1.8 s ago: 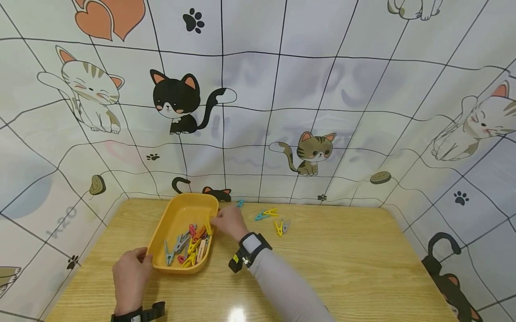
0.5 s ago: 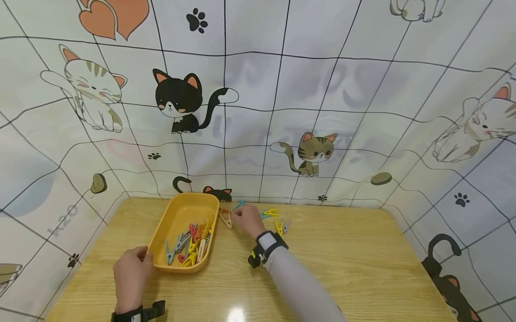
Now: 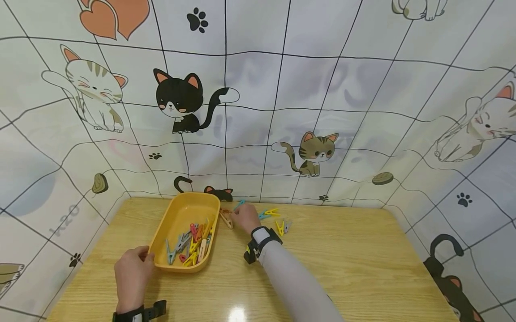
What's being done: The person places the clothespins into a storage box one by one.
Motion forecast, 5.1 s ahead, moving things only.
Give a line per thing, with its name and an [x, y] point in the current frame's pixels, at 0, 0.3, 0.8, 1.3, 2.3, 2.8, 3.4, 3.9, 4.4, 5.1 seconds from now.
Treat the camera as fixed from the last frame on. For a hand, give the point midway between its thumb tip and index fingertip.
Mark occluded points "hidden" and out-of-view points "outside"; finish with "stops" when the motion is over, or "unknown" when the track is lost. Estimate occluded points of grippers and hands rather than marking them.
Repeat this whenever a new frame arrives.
beige clothespin: [227, 220] [227, 220] [227, 221] [228, 222] [222, 218] [205, 226] [205, 234] stops
right hand: [238, 218] [237, 219] [235, 220] [238, 223] [233, 217] [218, 225] [230, 223] [246, 219] [265, 217] [271, 218]

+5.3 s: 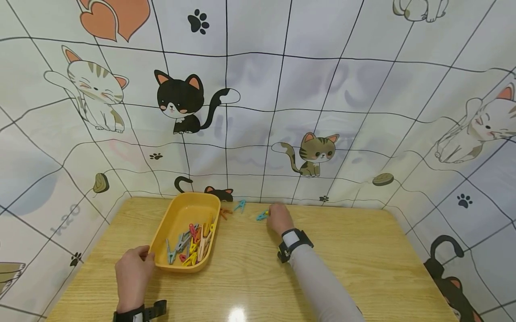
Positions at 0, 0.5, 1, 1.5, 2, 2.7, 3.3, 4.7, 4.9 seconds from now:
blue clothespin: [262, 216] [262, 215] [250, 210] [226, 215] [207, 227] [186, 243] stops
right hand: [273, 217] [272, 218] [259, 216] [237, 218] [219, 229] [222, 231] [242, 226] [281, 224] [282, 225]

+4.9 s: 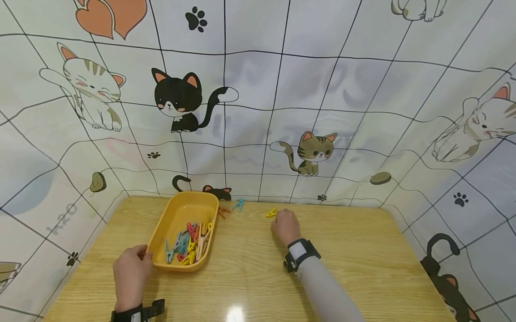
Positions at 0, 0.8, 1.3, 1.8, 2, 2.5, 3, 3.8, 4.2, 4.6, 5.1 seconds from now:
yellow clothespin: hidden hidden hidden [229, 223] [221, 229] [204, 240] [193, 241] stops
right hand: [280, 224] [271, 221] [255, 218] [233, 219] [224, 222] [207, 230] [211, 232] [262, 219] [277, 220] [285, 221] [288, 222]

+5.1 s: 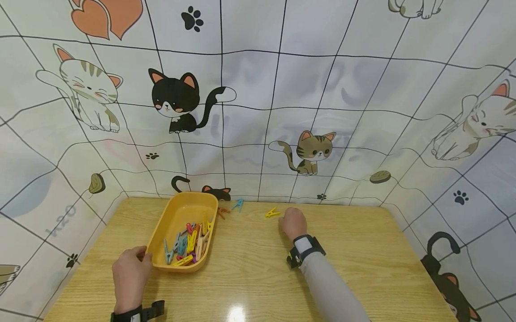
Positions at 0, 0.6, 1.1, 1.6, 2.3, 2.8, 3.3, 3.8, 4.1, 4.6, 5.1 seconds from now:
gray clothespin: hidden hidden [256, 223] [230, 232] [201, 243] [194, 255] stops
right hand: [287, 222] [277, 221] [258, 216] [233, 224] [205, 236] [208, 241] [221, 227] [229, 219] stops

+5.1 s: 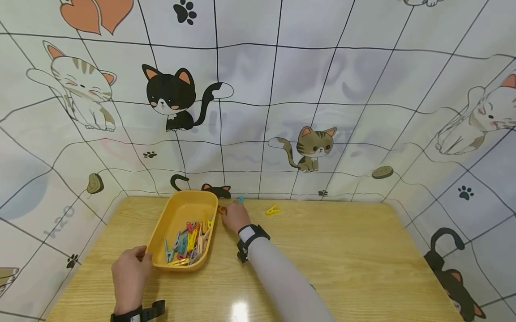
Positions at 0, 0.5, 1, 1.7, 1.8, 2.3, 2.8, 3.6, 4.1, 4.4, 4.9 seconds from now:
orange clothespin: [222, 211] [222, 209] [225, 206] [221, 201] [218, 202] [201, 220] [197, 224] stops
right hand: [229, 217] [229, 215] [232, 213] [227, 208] [224, 208] [210, 218] [219, 216] [242, 209] [245, 212] stops

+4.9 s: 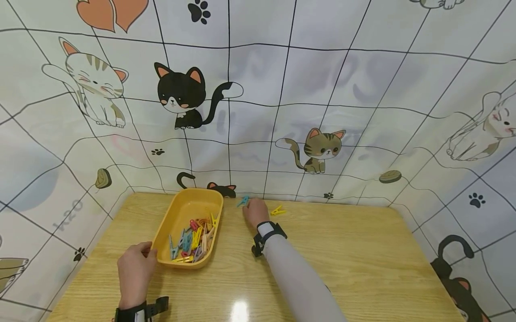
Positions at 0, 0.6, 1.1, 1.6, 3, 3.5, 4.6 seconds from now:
blue clothespin: [244, 200] [245, 202] [238, 196] [217, 202] [211, 221] stops
right hand: [251, 211] [253, 211] [245, 208] [225, 211] [256, 212] [280, 209] [286, 215]

